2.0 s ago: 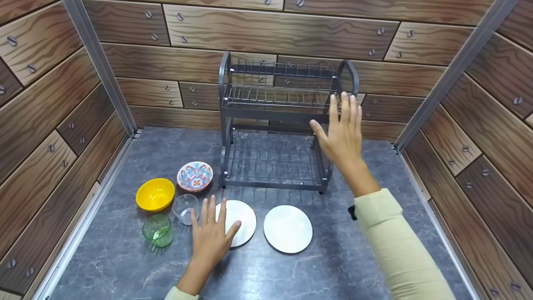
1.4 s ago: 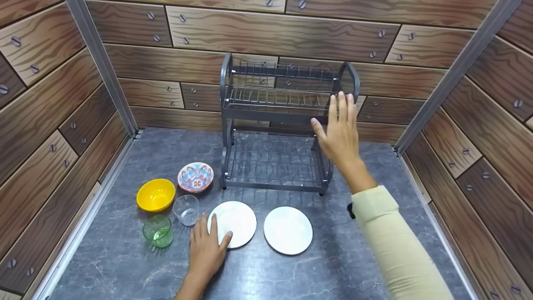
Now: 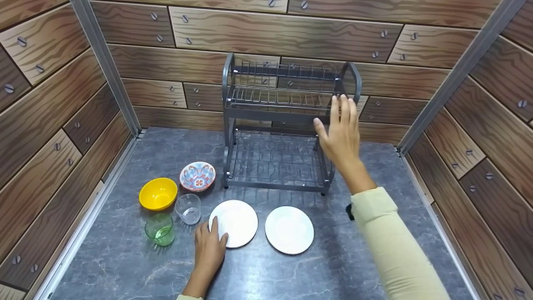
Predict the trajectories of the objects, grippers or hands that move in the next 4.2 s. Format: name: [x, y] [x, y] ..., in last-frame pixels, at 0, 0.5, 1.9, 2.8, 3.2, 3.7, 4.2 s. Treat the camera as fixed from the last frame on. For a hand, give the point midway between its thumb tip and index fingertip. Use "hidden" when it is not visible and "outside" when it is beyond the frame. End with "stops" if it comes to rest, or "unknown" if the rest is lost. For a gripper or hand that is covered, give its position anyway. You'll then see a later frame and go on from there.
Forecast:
white plate: [233, 223] [235, 222] [224, 169] [216, 97] [226, 80] [232, 72] [233, 70]
left hand: [231, 227] [232, 224] [223, 169] [214, 101] [226, 83] [234, 73] [237, 71]

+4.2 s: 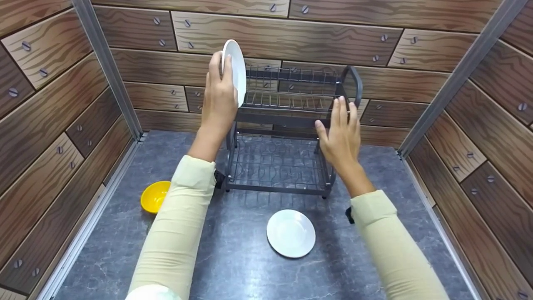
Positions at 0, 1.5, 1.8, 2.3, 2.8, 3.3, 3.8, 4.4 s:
left hand: [239, 75] [245, 77] [245, 75] [245, 73] [250, 75] [250, 75] [244, 85] [257, 152]

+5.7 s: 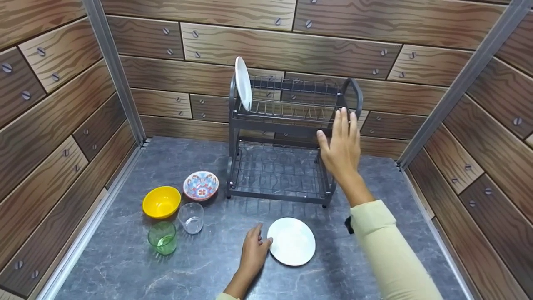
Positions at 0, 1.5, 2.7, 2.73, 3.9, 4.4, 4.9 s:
white plate: [291, 242] [290, 241] [267, 211] [266, 209] [251, 143] [235, 105] [234, 88]
left hand: [274, 232] [283, 235] [258, 212] [257, 211] [240, 146] [224, 109] [228, 91]

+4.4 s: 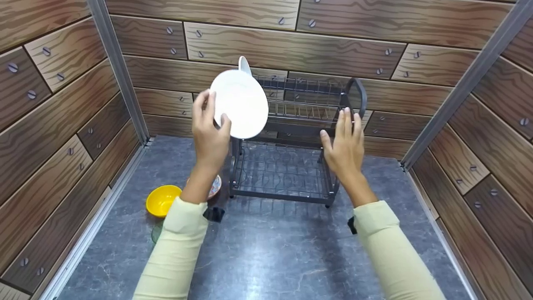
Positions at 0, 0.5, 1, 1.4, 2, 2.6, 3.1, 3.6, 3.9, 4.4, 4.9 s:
white plate: [239, 104] [238, 87] [245, 87] [249, 85] [253, 84] [259, 81] [260, 78] stops
left hand: [228, 109] [231, 91] [241, 90] [248, 86] [255, 86] [261, 85] stops

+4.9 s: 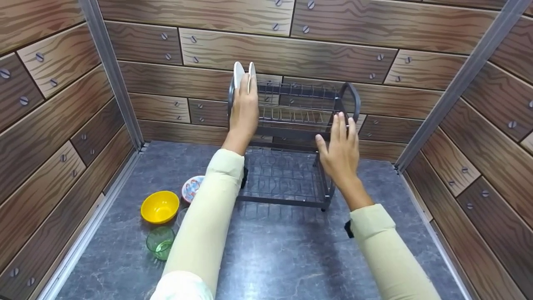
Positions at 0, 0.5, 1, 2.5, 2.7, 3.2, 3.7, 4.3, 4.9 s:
green drinking glass: [161, 243] [161, 243] [161, 243] [161, 243] [161, 243] [161, 243] [161, 243] [164, 242] [189, 230]
left hand: [259, 90] [263, 94] [262, 102] [207, 194] [199, 204] [180, 224] [179, 232] [178, 233] [199, 222]
right hand: [333, 131] [333, 130] [332, 130] [334, 131] [334, 130] [333, 131] [333, 131] [333, 131] [324, 153]

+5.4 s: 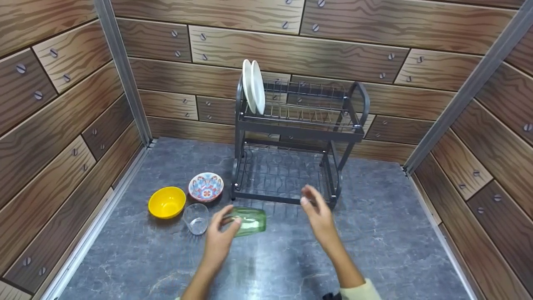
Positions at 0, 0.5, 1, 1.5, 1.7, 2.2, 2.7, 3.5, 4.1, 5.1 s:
green drinking glass: [246, 221] [273, 223] [292, 212] [320, 187] [320, 185] [315, 184] [316, 182] [314, 170] [314, 157] [316, 153]
left hand: [245, 215] [270, 216] [274, 206] [273, 197] [272, 198] [271, 199] stops
right hand: [310, 195] [294, 218] [309, 208] [332, 183] [330, 180] [325, 179] [324, 180] [324, 169] [323, 160] [325, 157]

